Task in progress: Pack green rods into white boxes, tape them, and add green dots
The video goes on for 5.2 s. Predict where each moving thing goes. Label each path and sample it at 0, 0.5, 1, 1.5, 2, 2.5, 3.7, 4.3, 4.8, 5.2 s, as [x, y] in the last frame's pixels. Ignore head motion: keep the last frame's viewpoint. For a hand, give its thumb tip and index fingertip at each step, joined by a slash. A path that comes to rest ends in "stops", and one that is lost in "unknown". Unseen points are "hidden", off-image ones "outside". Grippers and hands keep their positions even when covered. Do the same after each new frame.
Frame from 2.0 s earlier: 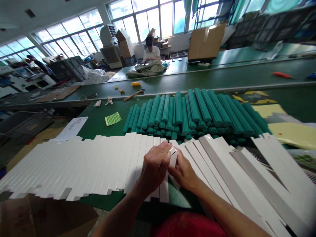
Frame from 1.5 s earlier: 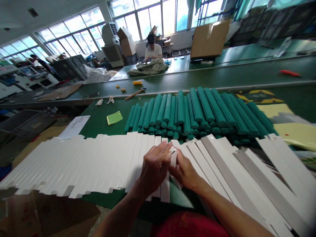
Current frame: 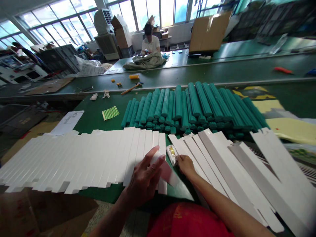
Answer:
long white box: [165, 169] [163, 173] [162, 173] [164, 174] [165, 175] [165, 173] [167, 169] [172, 166] [176, 167] [175, 158]
left hand: [157, 170]/[165, 157] [155, 172]/[163, 160] [155, 173]/[163, 161] [155, 170]/[162, 158] [158, 170]/[166, 159] [157, 167]/[165, 156] [163, 155]/[168, 146] [173, 156]/[166, 138] [176, 163]/[180, 149] [178, 152]/[170, 137]

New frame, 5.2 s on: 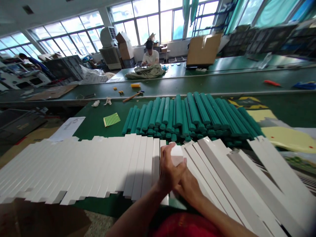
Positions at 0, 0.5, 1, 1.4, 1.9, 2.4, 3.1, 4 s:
long white box: [177, 165] [157, 178] [156, 178] [153, 169] stops
long white box: [261, 186] [261, 186] [261, 186] [268, 187] [268, 167] [236, 175] [207, 170] [176, 159]
left hand: [180, 158]/[173, 143] [163, 151]/[158, 139] [163, 151]/[160, 142] [184, 155]/[182, 147] [206, 159]/[207, 149] [228, 174]/[223, 171] [209, 175]/[190, 146] [189, 170]/[171, 153]
right hand: [173, 179]/[176, 171] [157, 164]/[160, 164] [190, 175]/[189, 176] [282, 201]/[292, 190] [287, 190]/[275, 180] [177, 190]/[190, 201] [186, 186]/[185, 170] [178, 179]/[178, 175]

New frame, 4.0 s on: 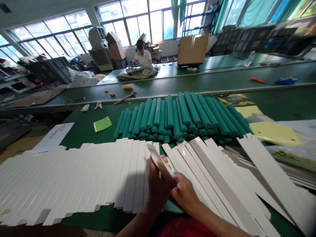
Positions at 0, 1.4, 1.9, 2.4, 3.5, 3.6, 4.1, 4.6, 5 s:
long white box: [162, 168] [167, 167] [180, 188] hidden [73, 173] [82, 163] [99, 158] [60, 172] [41, 174]
bundle of green rods: hidden hidden hidden hidden [98, 143] [88, 137] [89, 143] [91, 149] [103, 147]
left hand: [178, 177]/[161, 159] [177, 164]/[159, 145] [189, 173]/[170, 150] unknown

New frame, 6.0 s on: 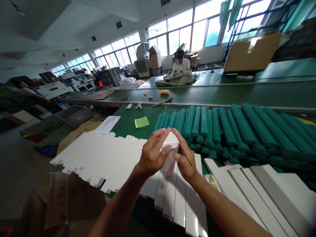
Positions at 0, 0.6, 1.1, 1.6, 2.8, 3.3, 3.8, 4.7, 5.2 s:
long white box: [169, 153] [170, 150] [172, 150] [172, 151] [180, 155] [179, 155] [167, 144] [175, 144] [177, 149]
left hand: [168, 146]/[171, 133] [168, 142]/[175, 132] [171, 145]/[178, 135] [170, 146]/[178, 135] [176, 146]/[184, 138] [174, 146]/[182, 138] [173, 144]/[179, 135] [179, 145]/[171, 124] [175, 153]/[181, 140]
right hand: [174, 151]/[173, 131] [163, 152]/[170, 130] [162, 152]/[169, 129] [163, 152]/[167, 129] [221, 193]/[221, 198] [224, 200]/[225, 207] [210, 203]/[215, 209] [179, 136]/[186, 136] [180, 142]/[185, 145]

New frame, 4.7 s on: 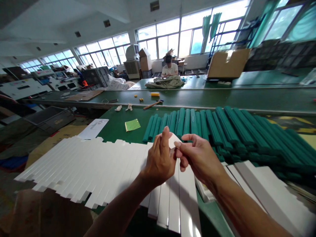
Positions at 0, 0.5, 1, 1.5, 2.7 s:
long white box: [173, 150] [172, 154] [143, 168] [150, 172] [154, 172]
long white box: [229, 201] [229, 201] [229, 201] [238, 209] [203, 181]
left hand: [175, 149]/[167, 128] [171, 157]/[177, 143] [152, 136]/[143, 125] [160, 146]/[154, 135] [203, 180]/[195, 171]
right hand: [175, 140]/[181, 139] [175, 146]/[179, 148] [200, 186]/[201, 177] [241, 209]/[237, 201] unknown

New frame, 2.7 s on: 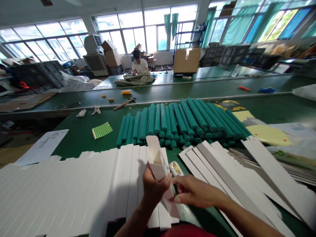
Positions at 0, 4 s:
long white box: [163, 179] [193, 181]
left hand: [168, 174]/[162, 166] [200, 184]/[182, 161]

